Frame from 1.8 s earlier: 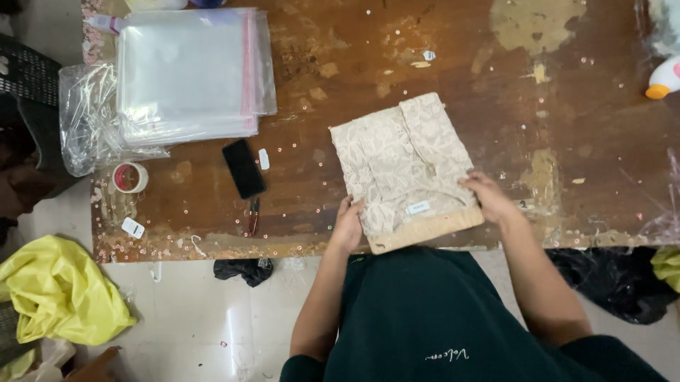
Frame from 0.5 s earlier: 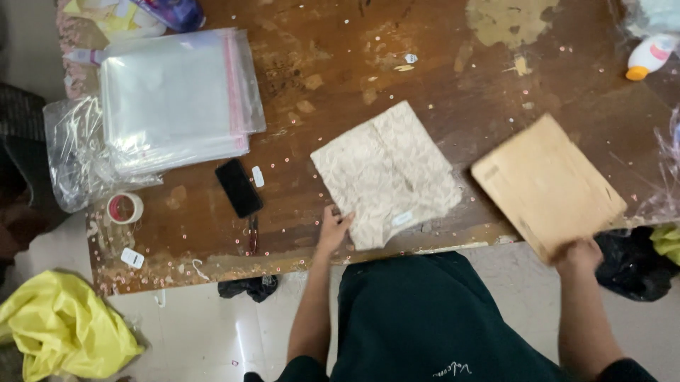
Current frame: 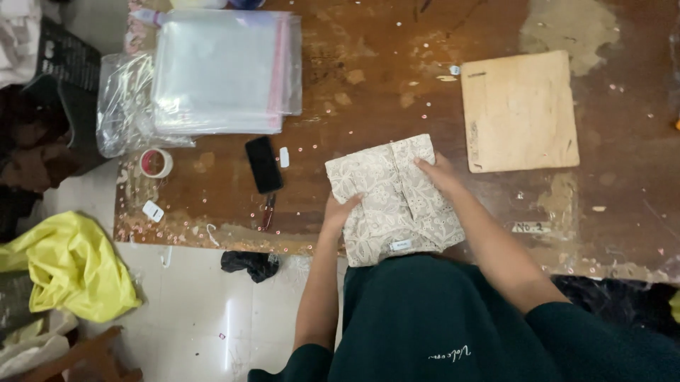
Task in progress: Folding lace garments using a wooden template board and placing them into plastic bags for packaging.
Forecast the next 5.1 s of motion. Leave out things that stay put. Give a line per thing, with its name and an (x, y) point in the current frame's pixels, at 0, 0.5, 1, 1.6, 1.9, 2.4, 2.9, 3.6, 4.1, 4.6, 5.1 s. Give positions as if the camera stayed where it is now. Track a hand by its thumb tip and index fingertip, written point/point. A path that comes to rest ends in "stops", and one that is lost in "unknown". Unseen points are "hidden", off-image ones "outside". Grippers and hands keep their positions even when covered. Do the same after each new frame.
cream lace garment: (393, 199) (408, 186) (404, 171) (402, 165) (403, 172) (405, 187) (461, 198) (468, 230) (451, 231) (418, 199) (427, 207)
clear plastic bag: hidden hidden hidden (220, 57) (209, 57) (216, 57) (349, 173) (359, 157) (370, 147) (365, 126) (398, 115)
left hand: (366, 194)/(340, 189) (393, 184)/(371, 165) (359, 162)/(361, 155) (257, 89)/(258, 91) (227, 89)/(230, 95) (226, 95)/(226, 96) (388, 225)/(382, 215) (404, 183)/(419, 175) (436, 210)/(447, 194) (445, 217)/(453, 204) (457, 208)/(465, 193)
right hand: (412, 161)/(424, 157) (419, 158)/(446, 141) (392, 147)/(412, 141) (393, 150)/(412, 142) (396, 151)/(413, 142) (397, 165)/(416, 154) (463, 177)/(477, 178) (455, 220)/(458, 208) (428, 210)/(434, 210) (417, 198)/(416, 182) (429, 187)/(429, 176)

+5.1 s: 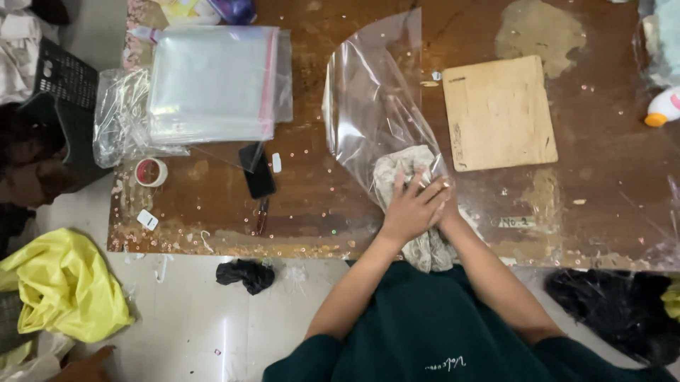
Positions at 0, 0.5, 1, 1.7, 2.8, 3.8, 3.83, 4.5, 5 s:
cream lace garment: (416, 206) (417, 207) (391, 202) (432, 204) (444, 204) (411, 195) (412, 196) (413, 201) (411, 203)
clear plastic bag: (385, 117) (362, 115) (362, 158) (421, 164) (420, 167) (402, 173) (402, 174) (402, 179) (404, 179)
left hand: (443, 203)/(450, 189) (410, 213)/(422, 194) (448, 220)/(459, 207) (393, 174)/(392, 168) (401, 162)/(409, 162) (351, 186)/(347, 182) (361, 182)/(356, 177) (404, 179)/(395, 162) (395, 181)/(385, 164)
right hand: (417, 186)/(417, 176) (418, 183)/(417, 172) (413, 187)/(417, 173) (423, 175)/(431, 173) (433, 168)/(445, 166) (396, 189)/(410, 158) (393, 194)/(407, 164) (388, 228)/(391, 200) (425, 233)/(446, 203)

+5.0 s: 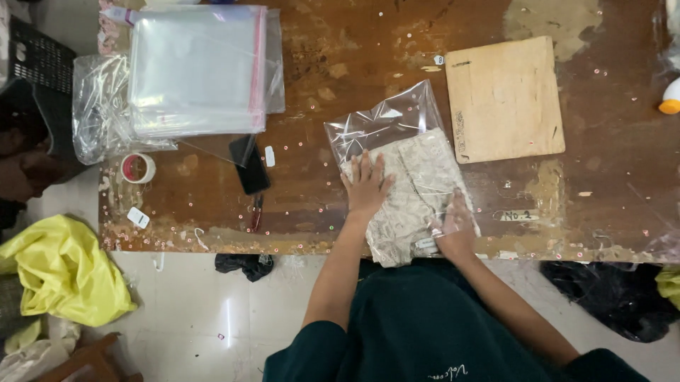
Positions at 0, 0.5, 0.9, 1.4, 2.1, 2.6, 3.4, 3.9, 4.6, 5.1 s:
cream lace garment: (408, 195) (406, 191) (407, 185) (394, 156) (382, 146) (432, 122) (421, 132) (417, 135) (411, 134) (417, 134)
clear plastic bag: (401, 170) (400, 165) (400, 160) (392, 155) (386, 153) (435, 126) (421, 140) stops
left hand: (391, 172)/(380, 155) (410, 245)/(423, 225) (413, 233)/(427, 222) (412, 234)/(425, 224) (367, 197)/(345, 193) (452, 189)/(444, 163) (379, 205)/(378, 201) (382, 216)/(380, 201) (367, 200)/(372, 202) (359, 201)/(358, 187)
right hand: (423, 225)/(445, 194) (413, 250)/(430, 208) (401, 246)/(418, 225) (382, 197)/(395, 168) (404, 195)/(426, 164) (420, 182)/(410, 184) (422, 204)/(437, 198) (385, 222)/(380, 214) (515, 212)/(511, 208) (547, 219)/(555, 204)

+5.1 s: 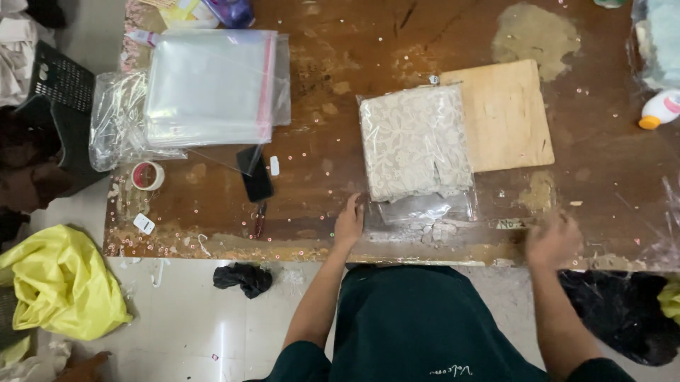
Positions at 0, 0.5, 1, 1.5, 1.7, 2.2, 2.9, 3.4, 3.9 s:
cream lace garment: (415, 143) (415, 143) (414, 176) (413, 175) (409, 172) (373, 173) (389, 162) (388, 162) (375, 148)
clear plastic bag: (416, 152) (418, 155) (414, 177) (413, 177) (409, 172) (373, 175) (390, 165) (389, 164) (377, 152)
left hand: (361, 207)/(361, 195) (381, 228)/(387, 220) (372, 218)/(374, 221) (376, 216)/(367, 216) (413, 218)/(416, 205) (372, 193)/(358, 177) (389, 185)/(389, 164) (388, 184)/(388, 163) (338, 176)/(334, 160)
right hand: (543, 227)/(550, 213) (475, 220)/(473, 214) (474, 208)/(472, 211) (447, 232)/(452, 213) (428, 228)/(440, 208) (390, 217)/(388, 209) (391, 182)/(392, 162) (391, 184)/(393, 164) (366, 211)/(346, 207)

